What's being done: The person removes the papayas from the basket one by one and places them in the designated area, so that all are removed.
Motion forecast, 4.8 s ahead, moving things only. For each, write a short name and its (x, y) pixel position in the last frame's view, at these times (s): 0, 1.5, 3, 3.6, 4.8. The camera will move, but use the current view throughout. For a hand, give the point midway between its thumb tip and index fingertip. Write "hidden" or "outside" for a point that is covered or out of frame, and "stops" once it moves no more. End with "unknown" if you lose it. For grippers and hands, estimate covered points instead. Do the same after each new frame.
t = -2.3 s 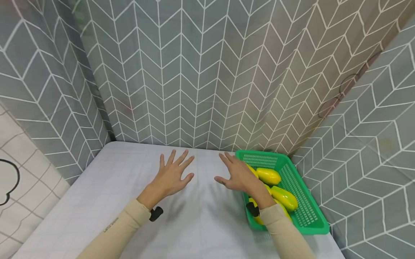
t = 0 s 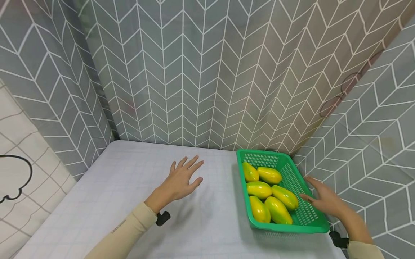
green plastic basket: (280, 191) (278, 191) (265, 191) stops
left hand: (201, 171) (217, 175) (250, 182) (263, 191) (260, 215)
right hand: (302, 188) (302, 197) (292, 199) stops

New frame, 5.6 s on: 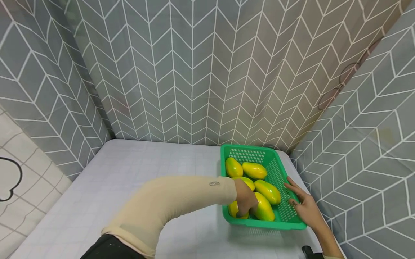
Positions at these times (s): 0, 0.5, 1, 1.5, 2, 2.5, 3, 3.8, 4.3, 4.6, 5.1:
yellow-green papaya: (238, 208) (238, 207) (239, 207) (239, 207) (240, 206) (242, 205) (242, 197) (225, 183) (209, 176) (202, 174) (198, 175)
left hand: (244, 219) (243, 220) (243, 221) (242, 219) (245, 217) (245, 217) (245, 207) (229, 190) (212, 182) (206, 180) (202, 180)

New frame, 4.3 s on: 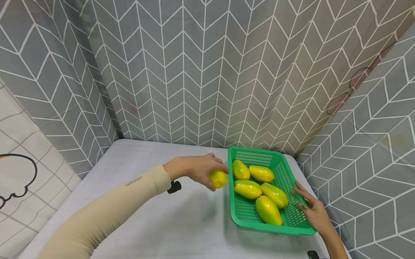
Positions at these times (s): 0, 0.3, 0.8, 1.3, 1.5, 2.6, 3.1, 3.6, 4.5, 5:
yellow-green papaya: (217, 178) (210, 175) (205, 176) (203, 178) (203, 179) stops
left hand: (221, 184) (214, 182) (210, 182) (207, 183) (207, 184) (204, 186) (203, 185) (203, 188) (204, 187) (203, 179)

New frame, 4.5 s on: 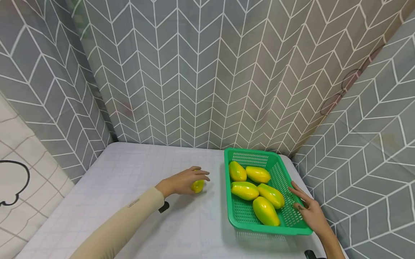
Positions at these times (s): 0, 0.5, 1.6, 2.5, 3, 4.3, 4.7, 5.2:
left hand: (201, 189) (200, 181) (201, 176) (225, 179) (237, 184) (245, 191) (248, 193) (248, 195)
right hand: (291, 197) (291, 197) (291, 196) (291, 202) (292, 205) stops

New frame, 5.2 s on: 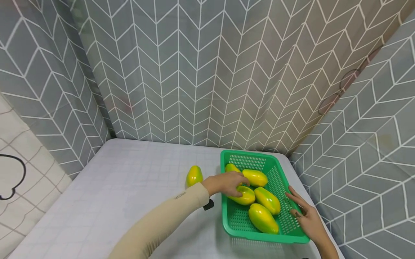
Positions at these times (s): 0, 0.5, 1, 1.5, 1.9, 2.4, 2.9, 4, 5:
yellow-green papaya: (242, 195) (242, 195) (241, 198) (243, 200) (244, 201) (247, 197) (247, 188) (197, 163) (174, 173)
left hand: (245, 193) (245, 196) (248, 201) (251, 205) (252, 206) (255, 201) (254, 188) (198, 157) (170, 167)

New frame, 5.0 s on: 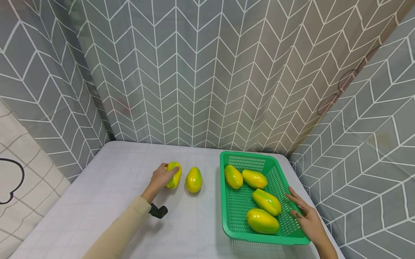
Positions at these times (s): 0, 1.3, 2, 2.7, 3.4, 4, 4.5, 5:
left hand: (170, 168) (171, 168) (203, 156) (252, 165) (269, 184) (270, 200) (273, 214) (273, 226)

